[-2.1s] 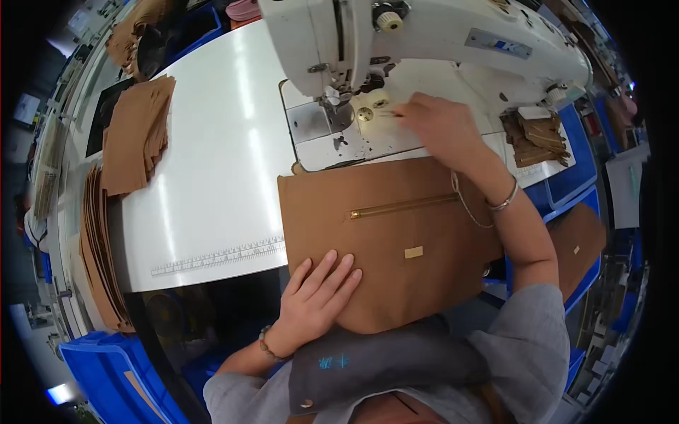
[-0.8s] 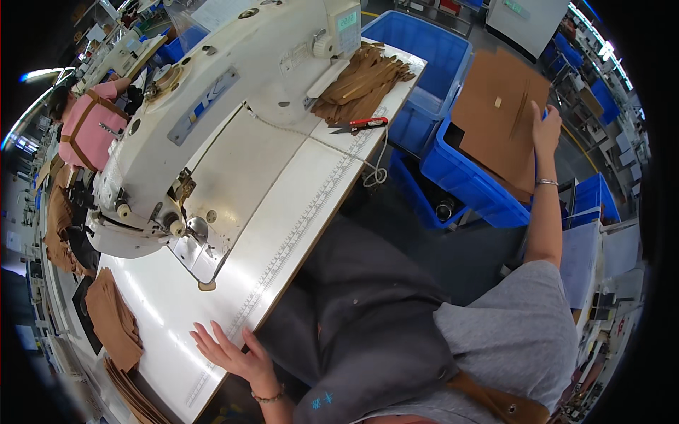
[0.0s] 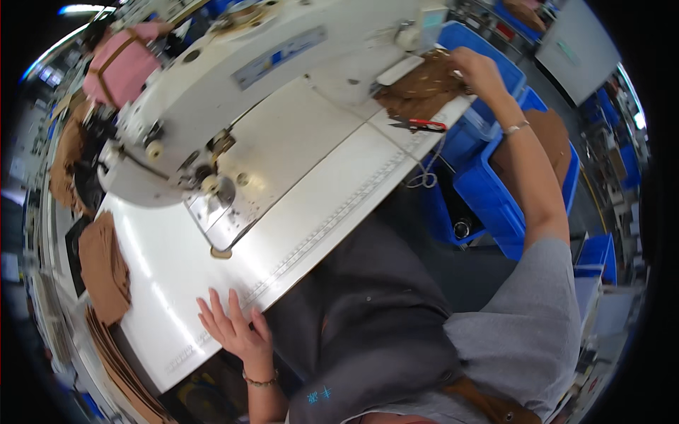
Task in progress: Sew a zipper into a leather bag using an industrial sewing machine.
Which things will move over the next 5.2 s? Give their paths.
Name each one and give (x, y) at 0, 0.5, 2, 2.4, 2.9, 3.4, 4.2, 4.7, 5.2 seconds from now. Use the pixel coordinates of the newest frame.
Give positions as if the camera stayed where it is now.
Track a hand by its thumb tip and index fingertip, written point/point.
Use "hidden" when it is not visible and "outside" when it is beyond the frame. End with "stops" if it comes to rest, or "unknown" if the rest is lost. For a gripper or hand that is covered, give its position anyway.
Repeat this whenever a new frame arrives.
brown zipper with gold teeth: hidden (378, 170) (454, 76) (483, 58) (443, 137) (341, 253) (315, 239) (314, 241) (312, 258)
small brown pocket lining piece: hidden hidden hidden hidden hidden hidden (105, 277) (108, 283) (223, 247)
left hand: (252, 307)/(229, 290) (223, 260)/(209, 235) (195, 231)/(198, 202) (198, 228)/(200, 201) (214, 199)/(210, 198) (205, 187)/(205, 183) (104, 287)/(92, 291) (102, 295)/(104, 311) (254, 298)/(232, 295)
right hand: (456, 66)/(452, 60) (386, 125)/(364, 123) (455, 51)/(452, 48) (454, 60)/(454, 57) (363, 199)/(351, 170) (307, 263)/(287, 241) (290, 249)/(281, 239) (289, 248)/(279, 239) (285, 247)/(267, 239)

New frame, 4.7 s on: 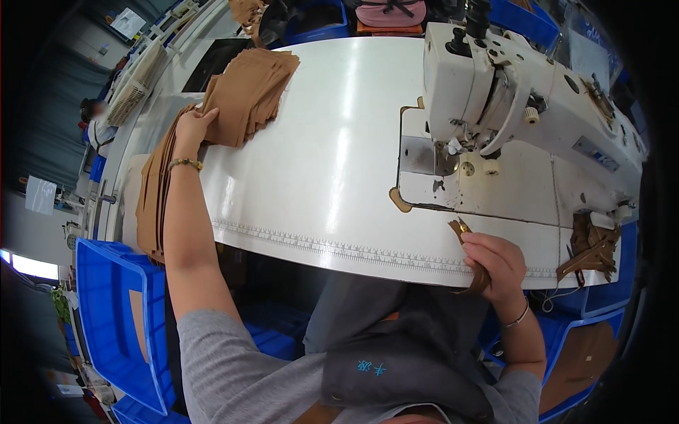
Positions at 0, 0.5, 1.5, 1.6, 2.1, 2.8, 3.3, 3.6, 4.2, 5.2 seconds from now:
brown zipper with gold teeth: (477, 271) (464, 280) (468, 254) (468, 255) (468, 254) (477, 242) (482, 281) (482, 281) (461, 282) (429, 230)
small brown pocket lining piece: (231, 106) (403, 196) (435, 232) (435, 234) (440, 241) (451, 231) (448, 228) (449, 220) (449, 221) (456, 241)
left hand: (216, 110)/(203, 122) (381, 257)/(370, 238) (400, 195)/(416, 176) (409, 202)/(429, 170) (420, 218)/(430, 175) (427, 204)/(433, 159) (397, 295)/(421, 275) (393, 293)/(412, 284) (424, 243)/(433, 192) (414, 236)/(431, 184)
right hand: (459, 258)/(465, 246) (456, 252)/(455, 235) (451, 206)/(442, 192) (451, 209)/(439, 193) (454, 201)/(447, 185) (458, 186)/(448, 173) (454, 237)/(432, 223) (443, 296)/(428, 273) (472, 257)/(461, 231) (447, 214)/(440, 187)

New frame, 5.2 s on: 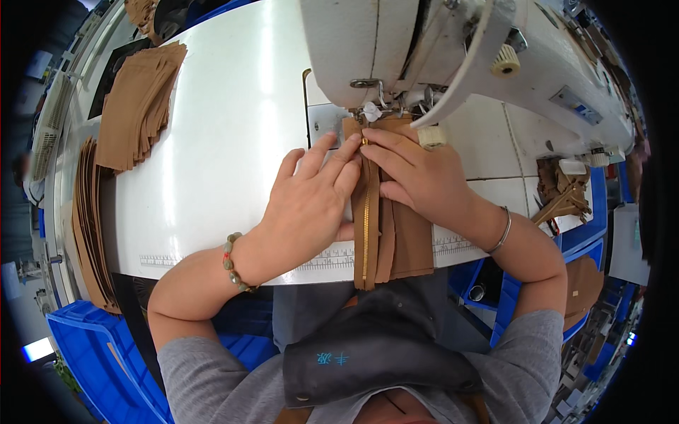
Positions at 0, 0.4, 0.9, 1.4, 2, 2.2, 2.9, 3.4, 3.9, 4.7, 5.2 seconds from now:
brown zipper with gold teeth: (367, 207) (366, 211) (360, 211) (361, 214) (363, 210) (366, 212) (367, 201) (370, 188) (370, 187) (370, 192) (382, 196)
small brown pocket lining piece: (401, 217) (401, 218) (401, 220) (400, 226) (397, 226) (401, 228) (400, 221) (405, 187) (404, 186) (403, 218) (399, 202)
left hand: (350, 219)/(356, 157) (349, 218)/(356, 156) (363, 217)/(356, 150) (362, 214)/(355, 152) (373, 212)/(354, 145) (376, 215)/(358, 148) (369, 204)/(362, 145) (356, 252)/(375, 221) (357, 257)/(376, 226) (358, 268)/(377, 241) (169, 233)/(159, 218)
right hand: (384, 187)/(368, 159) (377, 193)/(370, 165) (376, 196)/(365, 162) (375, 202)/(365, 162) (376, 204)/(365, 156) (379, 206)/(371, 158) (384, 201)/(380, 154) (382, 279)/(374, 266) (377, 290)/(372, 270) (373, 199)/(361, 152) (383, 227)/(368, 152)

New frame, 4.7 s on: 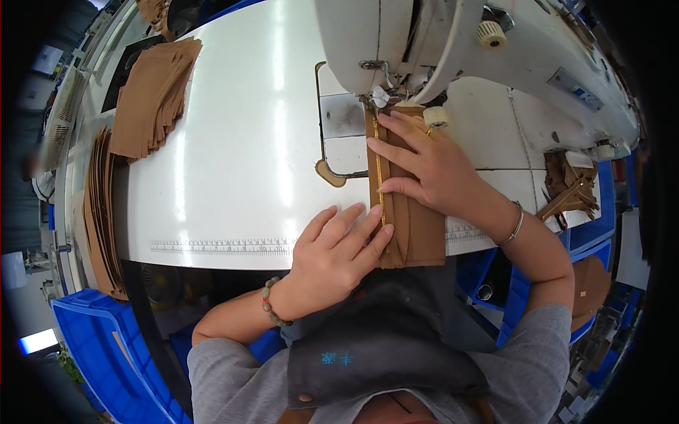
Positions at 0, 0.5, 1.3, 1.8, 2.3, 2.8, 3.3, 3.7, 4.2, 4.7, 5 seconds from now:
brown zipper with gold teeth: (380, 182) (388, 189) (387, 188) (381, 195) (382, 216) (384, 228) (378, 200) (382, 185) stops
small brown pocket lining piece: (412, 207) (408, 191) (407, 190) (408, 195) (441, 239) (441, 240) (438, 240) (443, 236) stops
brown bag panel with zipper slot: hidden hidden (81, 206) (284, 230) (352, 254) (353, 256) (345, 232) (348, 204) stops
left hand: (367, 257)/(387, 229) (180, 219)/(171, 203) (71, 224)/(69, 217) (293, 303)/(319, 225) (381, 194)/(387, 138) (367, 175)/(369, 129) (356, 148)/(359, 113) (354, 113)/(351, 93) (362, 170)/(366, 131) (356, 168)/(369, 132) (356, 164)/(369, 132)
right hand: (382, 188)/(371, 141) (393, 216)/(378, 142) (392, 210)/(383, 137) (385, 210)/(379, 143) (386, 192)/(380, 140) (381, 202)/(383, 142) (393, 185)/(386, 146) (385, 205)/(379, 150) (394, 188)/(379, 150) (397, 184)/(380, 149) (398, 182)/(382, 147)

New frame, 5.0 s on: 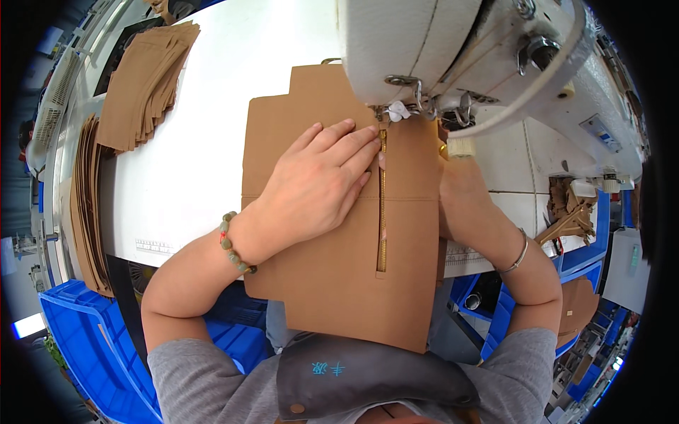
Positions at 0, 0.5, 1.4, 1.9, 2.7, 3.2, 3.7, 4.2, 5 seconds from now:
brown zipper with gold teeth: (382, 199) (382, 200) (381, 200) (384, 197) (384, 200) (384, 195) (384, 197) (383, 198) (384, 182)
small brown pocket lining piece: (441, 257) (443, 223) (438, 250) (442, 248) (443, 250) (445, 224) (446, 227) (443, 253) (444, 238)
brown bag panel with zipper slot: (344, 212) (342, 210) (342, 210) (344, 208) (344, 209) (345, 204) (345, 206) (343, 209) (346, 193)
left hand: (357, 174)/(374, 141) (364, 171)/(376, 143) (363, 178)/(373, 140) (367, 175)/(375, 138) (369, 178)/(375, 138) (372, 178)/(375, 135) (371, 183)/(376, 140) (369, 209)/(376, 151) (370, 186)/(371, 130)
right hand: (400, 196)/(386, 158) (439, 157)/(441, 146) (384, 194)/(392, 152) (388, 189)/(393, 148) (388, 190)/(394, 150) (455, 108)/(456, 100) (454, 110)/(449, 103) (385, 213)/(390, 158) (387, 190)/(391, 141)

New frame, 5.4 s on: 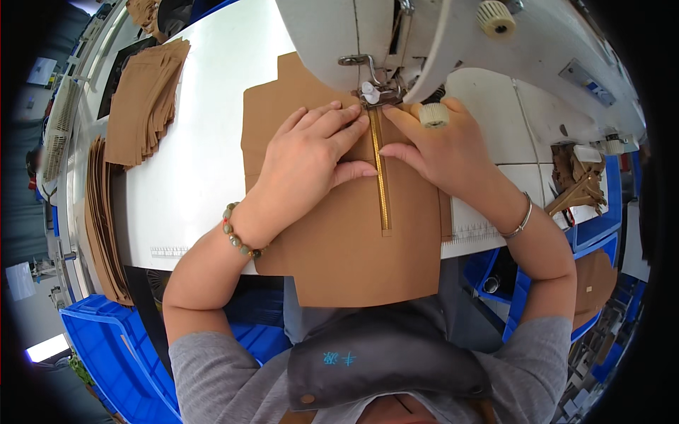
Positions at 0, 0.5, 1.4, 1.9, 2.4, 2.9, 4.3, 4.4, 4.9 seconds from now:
brown zipper with gold teeth: (380, 167) (378, 168) (378, 161) (380, 163) (378, 164) (379, 166) (378, 173) (377, 174) (380, 152)
small brown pocket lining piece: (446, 216) (442, 184) (440, 170) (444, 171) (443, 174) (443, 177) hidden hidden hidden
brown bag panel with zipper slot: (344, 182) (345, 181) (340, 179) (345, 179) (345, 179) (345, 181) (342, 187) (342, 186) (344, 168)
left hand: (368, 172)/(361, 117) (371, 278)/(382, 233) (350, 237)/(357, 219) (363, 273)/(383, 236) (368, 280)/(382, 237) (388, 298)/(383, 239) (375, 243)/(368, 171) (375, 243)/(368, 171) (377, 217)/(370, 144)
right hand: (387, 155)/(399, 124) (445, 220)/(449, 212) (399, 252)/(390, 234) (402, 263)/(393, 242) (400, 269)/(395, 250) (421, 265)/(423, 259) (391, 224)/(373, 159) (391, 226)/(375, 163) (401, 221)/(395, 160)

